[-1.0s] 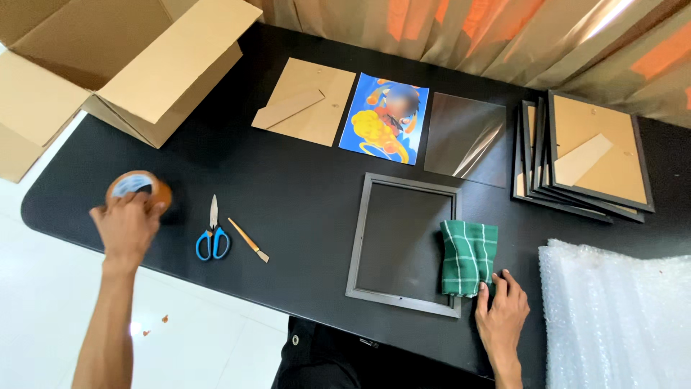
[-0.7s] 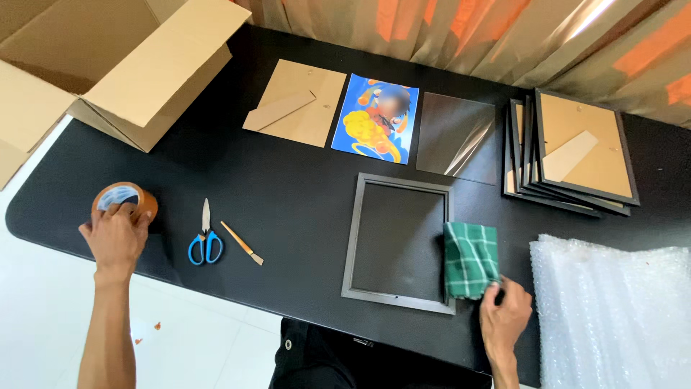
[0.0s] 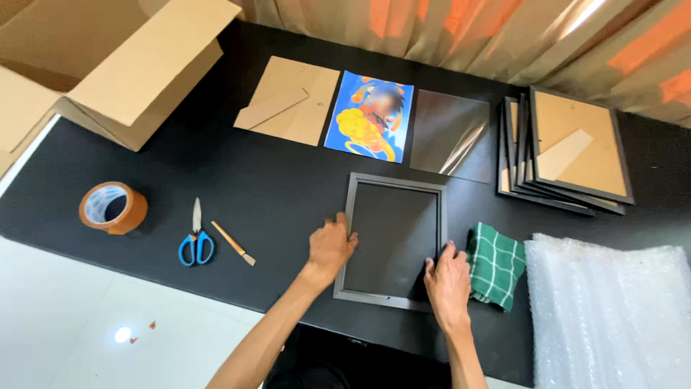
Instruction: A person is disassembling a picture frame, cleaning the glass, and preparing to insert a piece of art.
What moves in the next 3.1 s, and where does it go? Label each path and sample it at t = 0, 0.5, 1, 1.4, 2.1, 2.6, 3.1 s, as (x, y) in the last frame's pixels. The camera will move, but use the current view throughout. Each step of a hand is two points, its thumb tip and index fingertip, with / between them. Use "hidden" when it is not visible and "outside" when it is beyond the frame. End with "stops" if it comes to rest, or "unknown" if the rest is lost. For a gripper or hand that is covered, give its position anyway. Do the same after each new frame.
empty gray picture frame: (392, 241) (329, 225) (276, 221) (273, 217) (272, 212) (249, 213) (249, 213)
blue-handled scissors: (197, 237) (197, 237) (192, 230) (193, 233) (182, 237) stops
small wooden paintbrush: (233, 243) (233, 243) (233, 243) (204, 232) (181, 214) (254, 213) (350, 252)
left hand: (355, 234)/(340, 225) (285, 220)/(276, 218) (208, 233)/(201, 227) (205, 240)/(207, 233) (196, 219)/(191, 222) (249, 208)/(247, 209) (331, 250)/(330, 247)
right hand: (431, 259)/(449, 247) (374, 244)/(384, 231) (321, 238)/(331, 227) (317, 235)/(327, 226) (315, 231)/(325, 223) (291, 234)/(305, 220) (435, 212)/(431, 211)

